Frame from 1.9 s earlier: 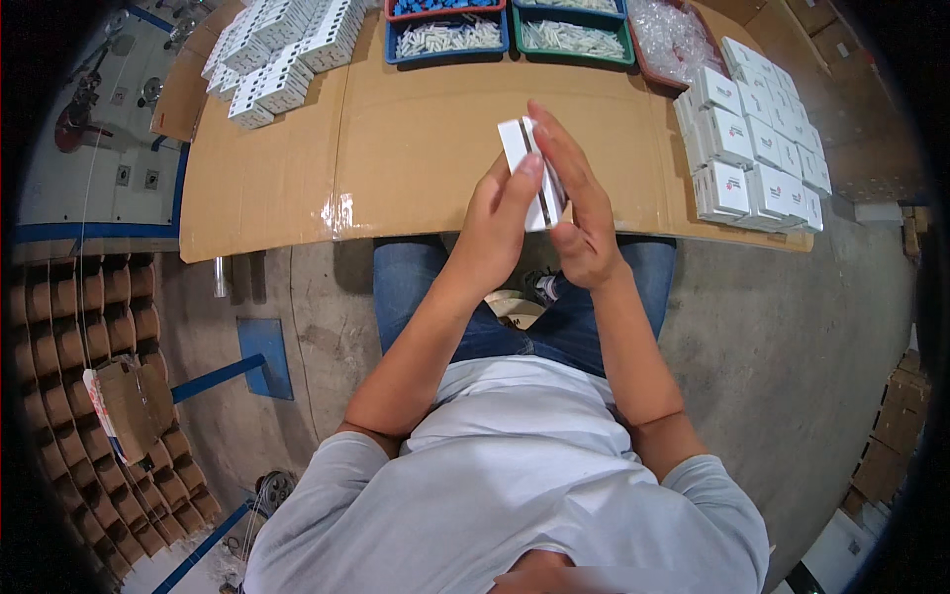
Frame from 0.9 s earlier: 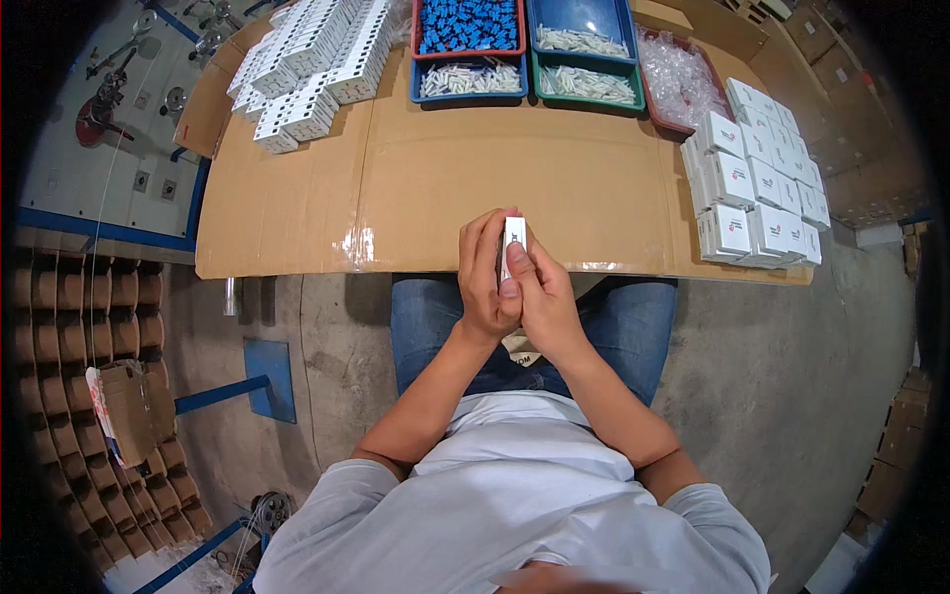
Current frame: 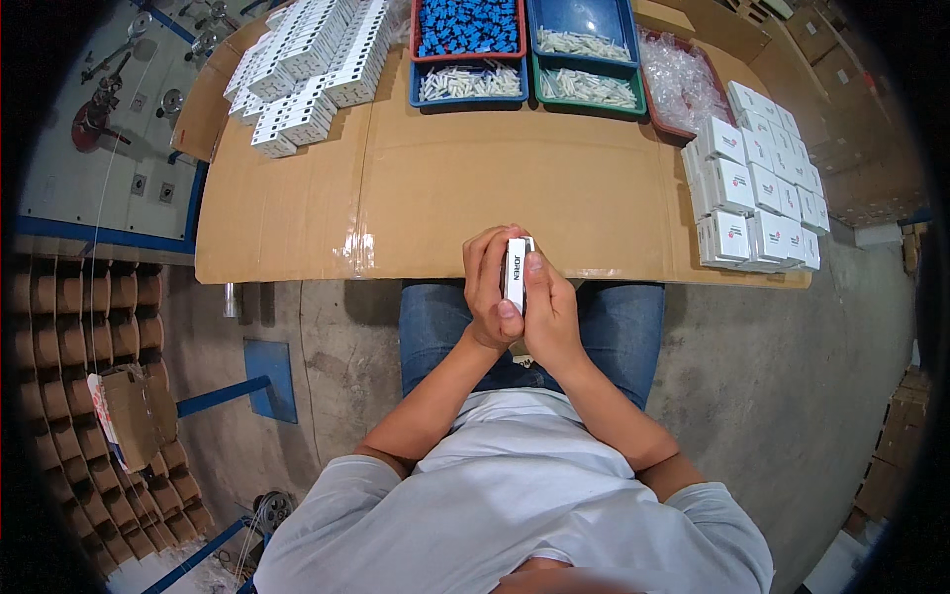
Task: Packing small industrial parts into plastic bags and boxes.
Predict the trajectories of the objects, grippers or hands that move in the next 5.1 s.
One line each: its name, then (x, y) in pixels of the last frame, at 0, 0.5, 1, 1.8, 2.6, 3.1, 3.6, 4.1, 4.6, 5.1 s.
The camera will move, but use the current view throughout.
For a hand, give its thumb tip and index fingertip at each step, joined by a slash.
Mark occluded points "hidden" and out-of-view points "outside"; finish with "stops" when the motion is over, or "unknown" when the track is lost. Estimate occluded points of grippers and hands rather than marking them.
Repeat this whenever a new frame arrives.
white plastic box base: (514, 273) (538, 229) (637, 249) (568, 253) (513, 225) (502, 189) (495, 174) stops
white square box lid: (528, 255) (552, 228) (647, 250) (606, 254) (584, 227) (572, 192) (594, 180) stops
left hand: (515, 296)/(510, 230) (488, 215)/(509, 175) (563, 190)/(613, 210) (542, 207)/(582, 217) (517, 246)/(487, 200) (511, 227)/(472, 173) (514, 223)/(468, 172) unknown
right hand: (531, 258)/(509, 245) (553, 254)/(547, 214) (585, 286)/(604, 210) (573, 277)/(576, 206) (586, 226)/(583, 210) (573, 219)/(592, 193) (589, 215)/(609, 190) (639, 143)/(646, 130) (687, 103)/(688, 101) (704, 87)/(701, 86)

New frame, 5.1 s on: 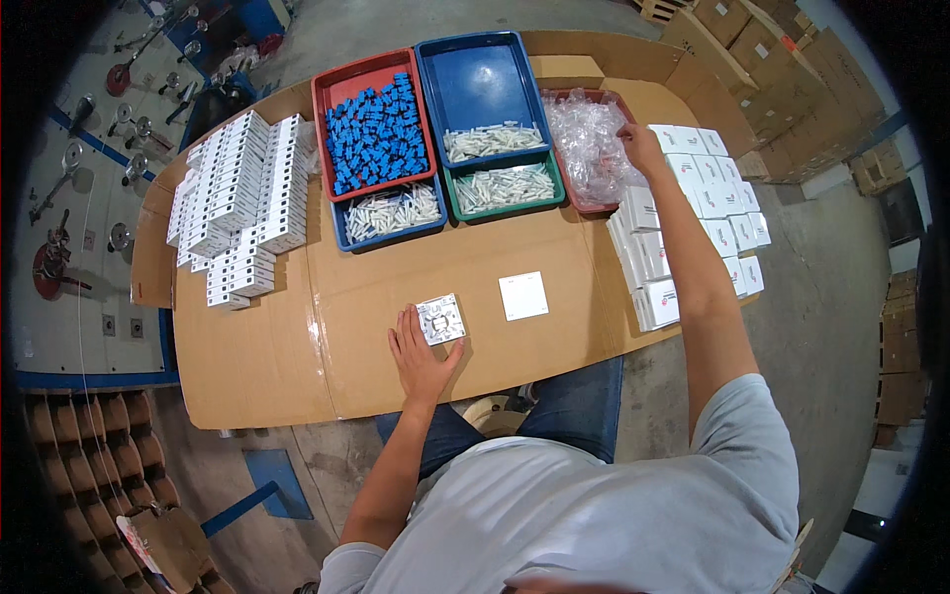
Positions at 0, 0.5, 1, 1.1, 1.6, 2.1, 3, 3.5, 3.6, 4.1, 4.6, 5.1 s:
small clear plastic bag: (619, 140) (620, 167) (529, 304) (513, 305) (503, 317) (481, 313) (473, 317) (479, 307) (477, 302) (480, 304) (474, 311) (490, 318)
right hand: (622, 138)/(620, 136) (625, 168)/(625, 142) (538, 315)/(538, 269) (530, 324)/(527, 291) (512, 317)/(498, 314) (489, 329)/(477, 331) (499, 317)/(487, 310) (503, 319)/(498, 303) (498, 327)/(492, 312) (497, 328)/(492, 314) (493, 328)/(489, 313) (506, 318)/(501, 312)

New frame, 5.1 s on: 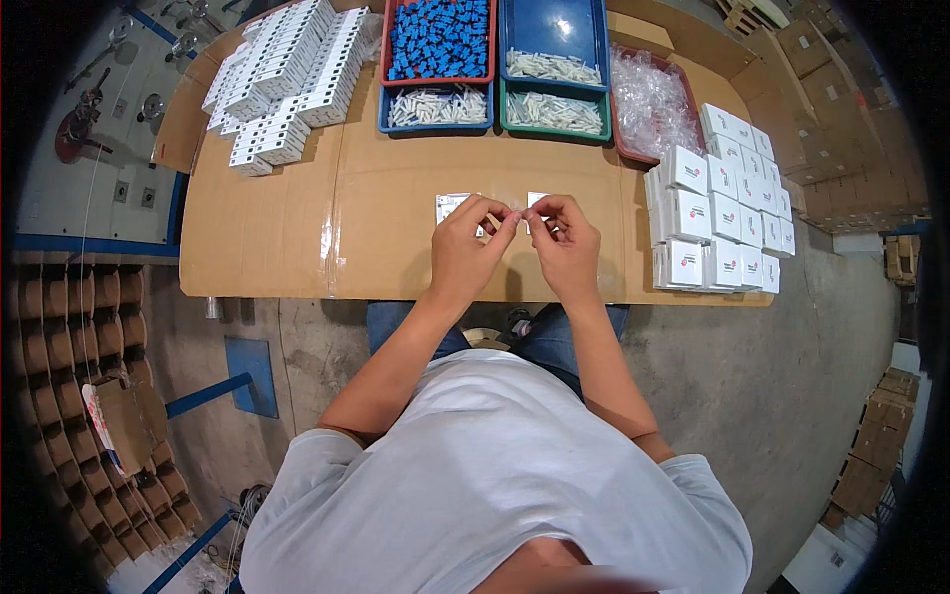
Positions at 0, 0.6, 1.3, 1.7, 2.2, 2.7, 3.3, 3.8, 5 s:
small clear plastic bag: (515, 212) (502, 207) (506, 208) (505, 210) (499, 211) (497, 207) (495, 210) (496, 211) (490, 216)
left hand: (515, 218)/(507, 216) (508, 207)/(493, 201) (499, 205)/(496, 188) (494, 201)/(488, 184) (491, 202)/(486, 192) (487, 201)/(484, 192) (486, 201)/(482, 180) (489, 200)/(484, 182) (483, 200)/(482, 188)
right hand: (530, 218)/(526, 211) (517, 230)/(517, 221) (525, 216)/(516, 213) (520, 222)/(520, 211) (514, 223)/(515, 217) (510, 226)/(511, 212) (514, 238)/(505, 218) (519, 237)/(505, 221) (513, 232)/(503, 216)

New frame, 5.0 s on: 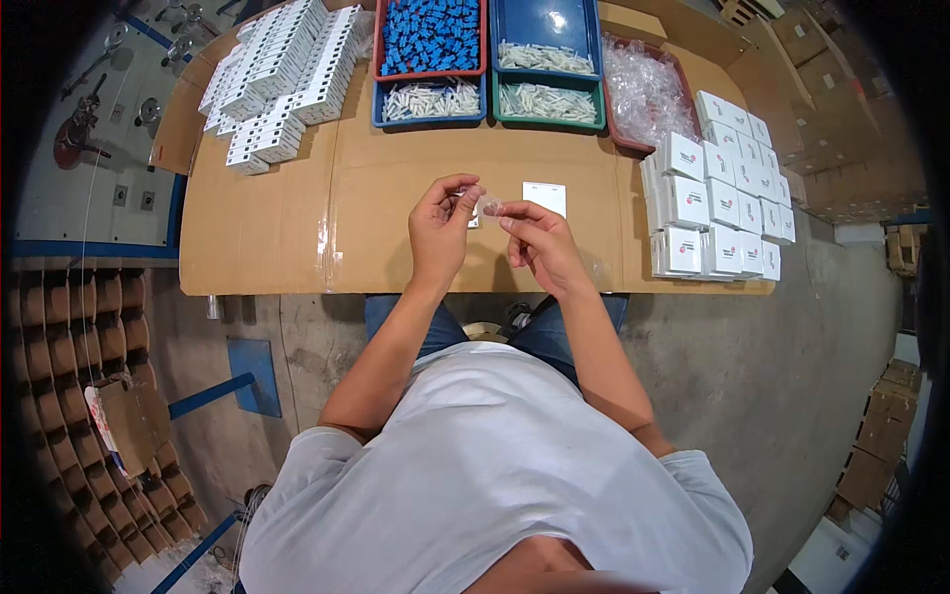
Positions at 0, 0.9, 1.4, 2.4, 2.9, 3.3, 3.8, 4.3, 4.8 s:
small clear plastic bag: (485, 205) (476, 201) (481, 198) (481, 222) (479, 225) (486, 229) (482, 229) (480, 211) (507, 188)
left hand: (477, 189)/(477, 178) (468, 186)/(470, 178) (475, 199)/(467, 165) (489, 240)/(490, 210) (496, 244)/(494, 217) (500, 245)/(497, 219) (502, 247)/(499, 215) (483, 211)/(495, 186) (494, 178)/(519, 158)
right hand: (508, 220)/(498, 205) (500, 231)/(487, 212) (509, 225)/(497, 199) (503, 242)/(491, 226) (506, 243)/(495, 223) (510, 240)/(500, 221) (509, 243)/(498, 227) (541, 221)/(534, 214) (523, 214)/(516, 216)

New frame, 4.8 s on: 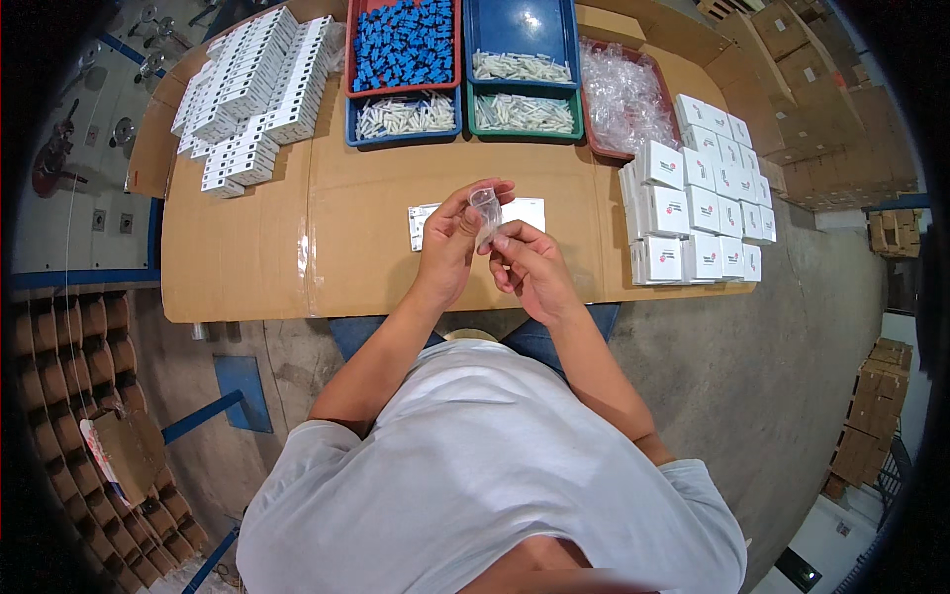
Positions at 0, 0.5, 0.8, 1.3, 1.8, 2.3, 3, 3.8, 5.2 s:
small clear plastic bag: (484, 214) (488, 193) (429, 202) (399, 225) (401, 230) (401, 230) (401, 228) (391, 220) (460, 227)
small white plastic wall plug: hidden hidden hidden hidden hidden hidden (513, 72) (489, 140) (462, 206)
left hand: (470, 208)/(494, 181) (470, 178)/(494, 167) (432, 197)/(438, 186) (399, 224)/(396, 213) (405, 229)/(400, 218) (406, 229)/(401, 217) (405, 225)/(401, 215) (385, 210)/(392, 202) (440, 200)/(485, 205)
right hand: (501, 239)/(494, 240) (510, 213)/(501, 212) (518, 191)/(512, 186) (509, 80)/(498, 73) (513, 78)/(500, 65) (509, 80)/(497, 73) (513, 82)/(505, 72) (493, 136)/(493, 114) (473, 192)/(477, 188)

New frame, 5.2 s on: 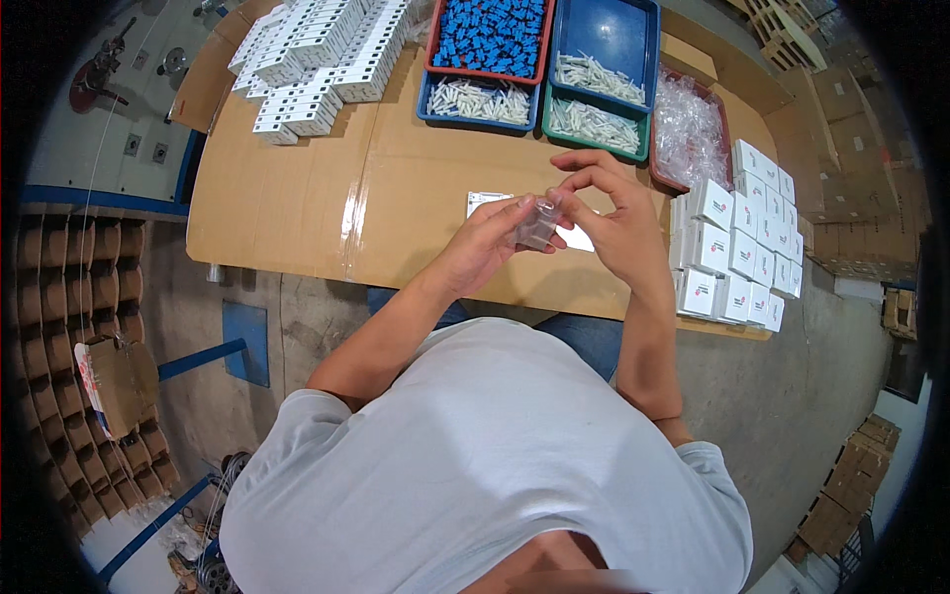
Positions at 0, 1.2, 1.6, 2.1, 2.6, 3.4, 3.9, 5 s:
small clear plastic bag: (537, 224) (530, 230) (515, 223) (502, 235) (499, 227) (510, 222) (523, 219) (524, 225)
small white plastic wall plug: (546, 205) hidden hidden (498, 250) (496, 244) (506, 240) (520, 237) hidden
small white plastic wall plug: hidden hidden hidden hidden hidden (579, 145) (569, 187) (527, 221)
left hand: (525, 194)/(563, 208) (522, 199)/(556, 218) (502, 200)/(536, 210) (494, 216)/(523, 221) (488, 212)/(516, 216) (496, 197)/(529, 209) (508, 188)/(542, 201) (514, 196)/(539, 205)
right hand: (561, 194)/(564, 191) (537, 212)/(524, 220) (548, 205)/(543, 193) (572, 149)/(569, 141) (560, 132)/(552, 126) (583, 153)/(581, 146) (580, 192)/(573, 180) (539, 214)/(530, 209)

